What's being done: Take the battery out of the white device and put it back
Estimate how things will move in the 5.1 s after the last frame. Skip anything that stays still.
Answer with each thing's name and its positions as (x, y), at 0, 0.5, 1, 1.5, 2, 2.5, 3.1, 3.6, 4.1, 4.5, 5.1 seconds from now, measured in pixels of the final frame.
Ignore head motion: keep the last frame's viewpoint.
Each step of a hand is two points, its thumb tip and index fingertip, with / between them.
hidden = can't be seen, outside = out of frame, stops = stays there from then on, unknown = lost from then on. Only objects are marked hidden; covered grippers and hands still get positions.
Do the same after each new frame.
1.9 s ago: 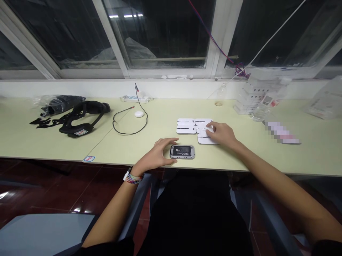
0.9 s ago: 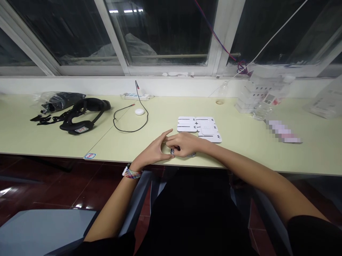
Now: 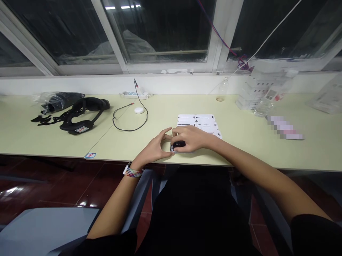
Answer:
black battery: (180, 144) (192, 139) (202, 145) (202, 145) (203, 145) (202, 145) (203, 145) (203, 145) (202, 145) (203, 145) (198, 142)
left hand: (174, 152)/(173, 128) (174, 153)/(174, 129) (174, 153)/(175, 130) (174, 153)/(176, 131) (174, 153)/(176, 132) (175, 152)/(177, 132) (175, 152)/(177, 133) stops
right hand: (176, 147)/(175, 146) (190, 143)/(188, 137) (211, 149)/(204, 138) (211, 150)/(205, 139) (211, 150)/(204, 138) (211, 150)/(203, 139) (211, 150)/(203, 139) (211, 150)/(203, 139) (211, 150)/(204, 139) (211, 150)/(204, 139) (205, 145)/(199, 134)

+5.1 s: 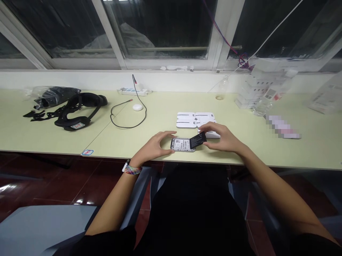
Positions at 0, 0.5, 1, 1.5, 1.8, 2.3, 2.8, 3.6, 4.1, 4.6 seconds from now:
black battery: (198, 140) (186, 138) (188, 136) (191, 137) (190, 136) (184, 140) stops
left hand: (174, 150)/(178, 133) (174, 150)/(177, 133) (174, 150)/(177, 133) (174, 151)/(177, 133) (174, 150)/(177, 133) (175, 150)/(177, 135) (174, 150)/(176, 133) (174, 150)/(176, 132) (174, 150)/(175, 142) (175, 150)/(178, 144)
right hand: (204, 143)/(198, 132) (187, 142)/(178, 127) (189, 140)/(179, 123) (192, 141)/(182, 122) (192, 141)/(180, 124) (181, 146)/(176, 141) (178, 147)/(174, 143) (183, 145)/(186, 148) (209, 122)/(210, 124) (204, 124)/(208, 115)

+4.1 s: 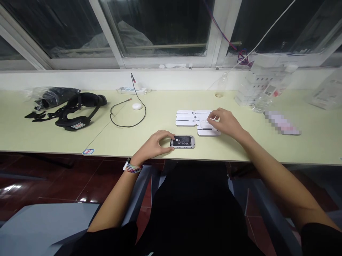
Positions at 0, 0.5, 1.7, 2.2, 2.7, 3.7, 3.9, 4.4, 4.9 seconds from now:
white pocket device: (183, 142) (183, 142) (182, 143) (182, 143) (183, 143) (181, 140) (182, 141) (185, 111) (186, 110)
white back cover with blue sticker: (207, 122) (205, 119) (182, 141) (182, 142) (183, 141) hidden hidden hidden hidden
left hand: (174, 148)/(175, 140) (175, 149)/(178, 142) (175, 148)/(177, 136) (174, 148)/(178, 139) (173, 145)/(182, 138) (177, 142)/(179, 133) (178, 142)/(179, 135) (174, 138)/(177, 128) (174, 141)/(179, 134)
right hand: (208, 119)/(209, 121) (203, 122)/(208, 112) (188, 147)/(180, 142) (189, 149)/(181, 143) (191, 148)/(182, 126) (191, 142)/(181, 132) (187, 147)/(179, 135) (188, 117)/(183, 111) (188, 110)/(183, 108)

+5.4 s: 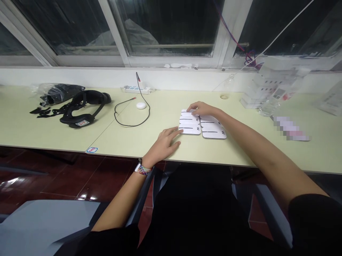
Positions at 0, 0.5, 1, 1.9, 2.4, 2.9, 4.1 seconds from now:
white pocket device: (189, 129) (190, 133) (190, 140) (189, 146) (187, 146) (187, 145) (189, 144)
white back cover with blue sticker: hidden hidden hidden (188, 145) (186, 145) (186, 144) (211, 125)
left hand: (179, 142)/(184, 131) (179, 142)/(185, 133) (181, 143)/(186, 136) (183, 151)/(185, 124) (182, 152)/(186, 123) (182, 152)/(187, 124) (179, 150)/(180, 124)
right hand: (194, 115)/(187, 113) (193, 117)/(187, 115) (191, 143)/(188, 140) (199, 150)/(192, 149) (198, 147)/(196, 150) (197, 148)/(193, 149) (207, 128)/(204, 129)

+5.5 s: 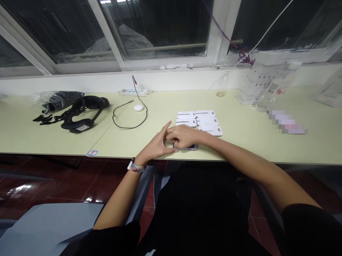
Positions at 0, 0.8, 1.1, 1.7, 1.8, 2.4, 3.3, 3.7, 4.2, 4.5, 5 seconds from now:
black battery: (179, 145) (181, 140) (187, 137) (204, 140) (204, 140) (203, 141) (204, 141) (204, 141) (204, 140) (204, 140) (203, 136)
left hand: (178, 149)/(171, 120) (177, 149)/(172, 119) (178, 150)/(173, 120) (177, 149)/(175, 122) (177, 149)/(175, 123) (178, 150)/(177, 125) (178, 149)/(178, 126) stops
right hand: (178, 144)/(179, 142) (177, 147)/(177, 144) (184, 142)/(184, 137) (211, 143)/(210, 136) (211, 144)/(209, 137) (211, 145)/(209, 137) (211, 145)/(207, 137) (211, 145)/(208, 137) (211, 145)/(207, 136) (210, 145)/(207, 136) (205, 140)/(204, 128)

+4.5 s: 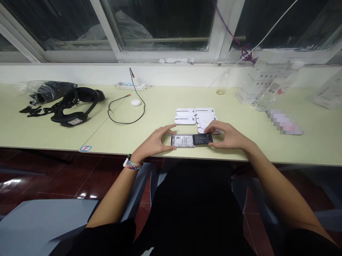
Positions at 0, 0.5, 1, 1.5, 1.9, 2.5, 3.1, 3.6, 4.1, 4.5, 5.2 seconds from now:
white back cover with blue sticker: (206, 119) (206, 119) (206, 119) (206, 119) (206, 119) (206, 119) (204, 117) (184, 141) (183, 141) (183, 142) (186, 141)
black battery: (203, 139) (203, 135) (190, 133) (184, 136) (181, 141) (184, 141) (184, 140) hidden hidden hidden hidden
left hand: (176, 147)/(177, 125) (176, 147)/(178, 125) (176, 148)/(178, 125) (176, 147)/(177, 124) (176, 148)/(175, 119) (177, 148)/(179, 140) (176, 147)/(179, 130) (177, 148)/(178, 126) (177, 148)/(178, 131) (177, 147)/(181, 138) (180, 143)/(185, 141)
right hand: (209, 143)/(206, 135) (204, 138)/(204, 126) (188, 139)/(185, 120) (181, 142)/(175, 137) (184, 145)/(175, 145) (191, 138)/(187, 141) (202, 121)/(205, 107) (183, 147)/(179, 144) (183, 147)/(177, 142) (186, 149)/(176, 138) (194, 144)/(185, 139)

